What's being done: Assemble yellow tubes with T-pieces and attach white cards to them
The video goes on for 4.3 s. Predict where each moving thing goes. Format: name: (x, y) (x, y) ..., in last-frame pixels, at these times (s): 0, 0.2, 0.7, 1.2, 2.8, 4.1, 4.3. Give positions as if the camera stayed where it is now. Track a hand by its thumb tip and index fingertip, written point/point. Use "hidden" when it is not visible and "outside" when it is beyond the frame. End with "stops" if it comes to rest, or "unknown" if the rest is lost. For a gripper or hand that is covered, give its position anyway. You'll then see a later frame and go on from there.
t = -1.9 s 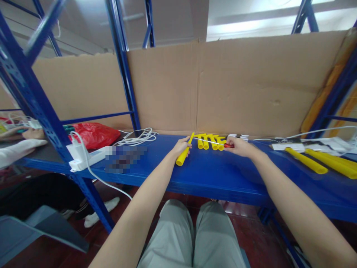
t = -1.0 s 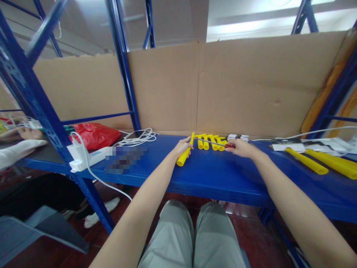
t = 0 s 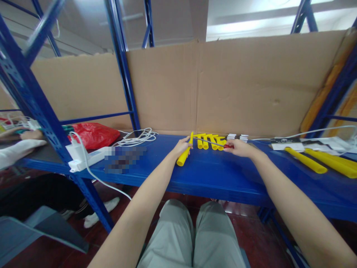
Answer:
red-handled screwdriver: (221, 145) (222, 145) (222, 145) (223, 145) (232, 153) stops
right hand: (224, 148)/(227, 149) (223, 149)/(227, 146) (225, 147)/(227, 149) (225, 147)/(228, 149) (240, 153)/(240, 153) unknown

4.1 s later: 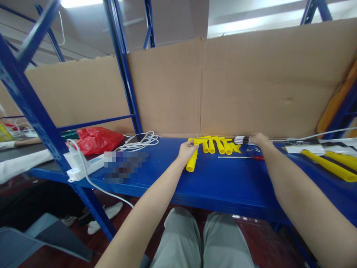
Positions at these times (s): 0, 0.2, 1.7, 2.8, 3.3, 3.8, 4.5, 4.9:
yellow T-shaped tube handle: (194, 156) (194, 155) (192, 154) (184, 149) (182, 149) (179, 145) (183, 144) (193, 145)
black and white card: hidden hidden (242, 128) (207, 138) (203, 145) (202, 144) (200, 148) (199, 144)
left hand: (199, 146)/(194, 140) (199, 145)/(194, 140) (195, 145)/(192, 140) (181, 141)/(182, 139) (175, 142)/(175, 140) (177, 141)/(175, 138) (182, 141)/(183, 139) (182, 140)/(181, 138)

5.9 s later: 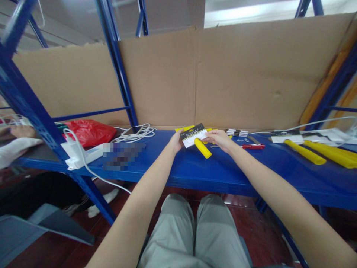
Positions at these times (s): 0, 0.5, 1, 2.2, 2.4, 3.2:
yellow T-shaped tube handle: (199, 144) (203, 147) (208, 150) (213, 151) (216, 152) (218, 152)
left hand: (184, 129)/(189, 128) (186, 131)/(190, 130) (184, 125)/(191, 132) (191, 138)/(189, 132) (191, 139)/(189, 131) (189, 136)/(188, 130)
right hand: (204, 135)/(203, 135) (206, 134)/(204, 134) (207, 131)/(206, 132) (201, 142)/(205, 140) (202, 150)/(202, 141) (208, 150)/(199, 143)

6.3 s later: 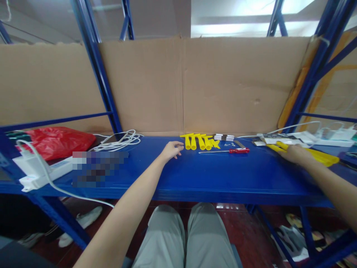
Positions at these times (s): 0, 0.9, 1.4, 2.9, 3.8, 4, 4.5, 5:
yellow T-shaped tube handle: (187, 141) (187, 141) (187, 141) (187, 141) (184, 141) (184, 141) (179, 143) (178, 144)
left hand: (183, 147)/(184, 144) (183, 148)/(184, 146) (182, 149)/(184, 147) (181, 149)/(184, 147) (185, 150)/(188, 144) (183, 148)/(185, 144) (175, 143)/(177, 143) (174, 150)/(177, 147)

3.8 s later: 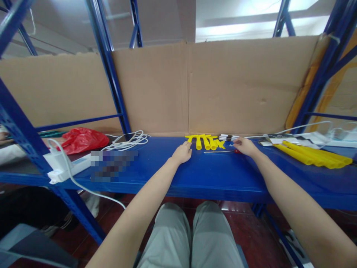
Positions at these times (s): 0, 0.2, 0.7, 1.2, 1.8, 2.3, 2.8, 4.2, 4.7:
red-handled screwdriver: (229, 151) (229, 151) (229, 151) (229, 151) (229, 151) (229, 151) (230, 152) (244, 151) (244, 151)
yellow T-shaped tube handle: (190, 141) (189, 141) (184, 143) (184, 144) (178, 147) (174, 151) (173, 152) (179, 150) (179, 150)
left hand: (191, 149)/(193, 144) (189, 148)/(191, 144) (181, 143)/(183, 143) (179, 149)/(183, 147) (181, 150)/(184, 143) (179, 146)/(181, 145) (180, 151)/(184, 147) (187, 149)/(191, 145) (188, 149)/(191, 146)
right hand: (235, 145)/(232, 144) (234, 145)/(232, 144) (235, 144)/(232, 145) (236, 143)/(234, 144) (237, 143)/(235, 146) (237, 142)/(235, 144) (234, 149)/(233, 150) (242, 143)/(249, 144) (243, 143)/(253, 144)

